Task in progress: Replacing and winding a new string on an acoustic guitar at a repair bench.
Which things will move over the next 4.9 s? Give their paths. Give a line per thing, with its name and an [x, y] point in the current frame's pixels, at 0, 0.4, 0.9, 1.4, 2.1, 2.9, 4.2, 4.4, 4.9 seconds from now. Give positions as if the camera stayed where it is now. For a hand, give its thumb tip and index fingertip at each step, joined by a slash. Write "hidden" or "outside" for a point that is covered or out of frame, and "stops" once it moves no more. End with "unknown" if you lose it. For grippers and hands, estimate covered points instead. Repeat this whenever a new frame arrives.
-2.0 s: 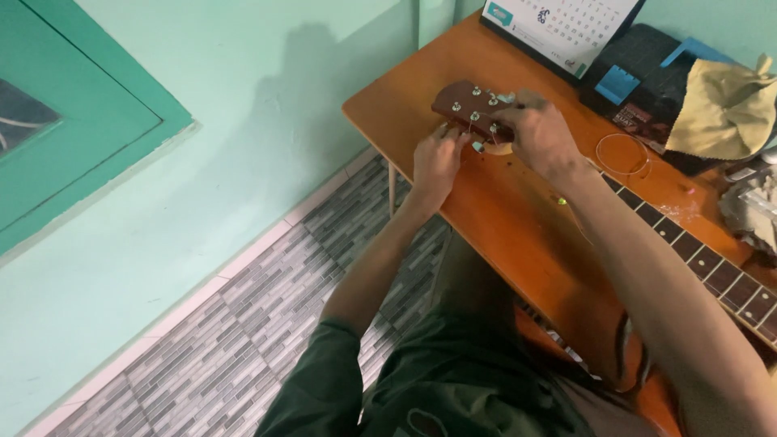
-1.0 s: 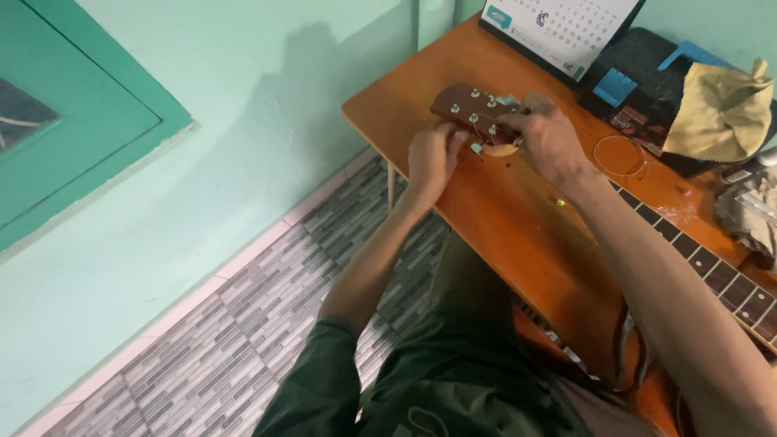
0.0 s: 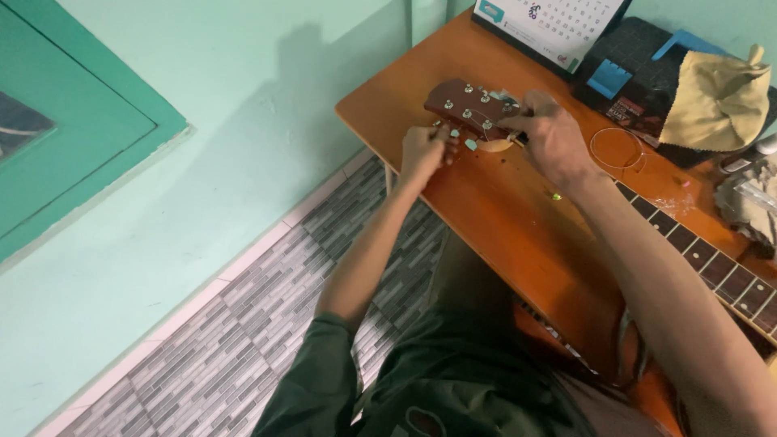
left hand: [449, 128]/[454, 147] [451, 127]/[453, 142] [454, 129]/[458, 141] [449, 127]/[452, 142] [460, 134]/[454, 131] [451, 135]/[445, 135] [457, 131]/[449, 140] [459, 139]/[449, 148] [463, 132]/[451, 147]
right hand: [533, 135]/[499, 128] [532, 130]/[497, 130] [531, 131]/[496, 130] [532, 134]/[499, 130] [532, 134]/[498, 125] [539, 141]/[510, 126] [536, 136]/[507, 128] [537, 135]/[517, 123] [532, 133]/[520, 126]

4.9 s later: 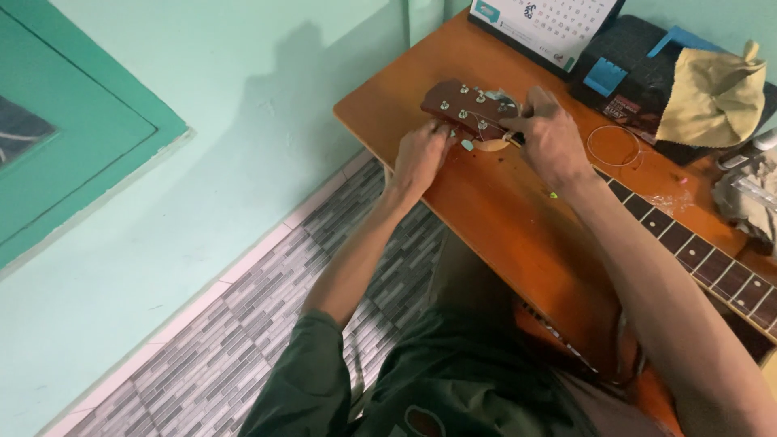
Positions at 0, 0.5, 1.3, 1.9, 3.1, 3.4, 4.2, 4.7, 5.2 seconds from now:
left hand: [460, 131]/[449, 147] [459, 137]/[443, 146] [445, 126]/[450, 142] [449, 130]/[451, 147] [452, 129]/[453, 145] [459, 133]/[451, 129] [460, 119]/[453, 119] [457, 120]/[453, 122] [453, 122]/[452, 124]
right hand: [529, 132]/[517, 125] [531, 138]/[506, 132] [534, 132]/[502, 129] [530, 133]/[510, 124] [541, 139]/[509, 123] [539, 140]/[508, 126] stops

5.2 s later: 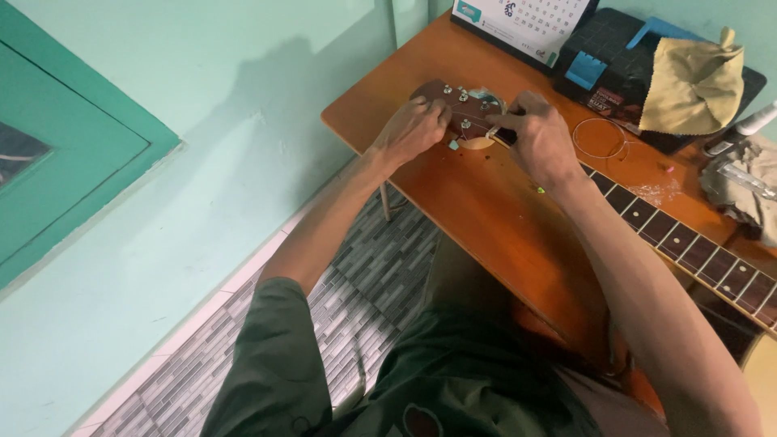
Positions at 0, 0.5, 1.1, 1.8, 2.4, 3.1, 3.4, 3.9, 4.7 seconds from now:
left hand: [438, 121]/[437, 122] [440, 141]/[434, 130] [434, 129]/[441, 142] [443, 131]/[434, 145] [438, 129]/[433, 148] [430, 129]/[437, 142] [433, 129]/[437, 137] [442, 133]/[439, 130] [431, 128]/[442, 143]

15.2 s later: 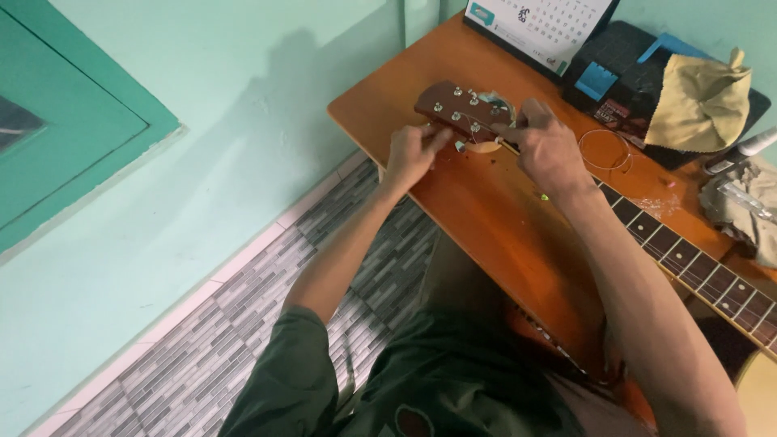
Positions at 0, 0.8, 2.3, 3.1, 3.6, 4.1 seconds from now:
left hand: [451, 130]/[448, 142] [450, 131]/[443, 158] [453, 134]/[447, 144] stops

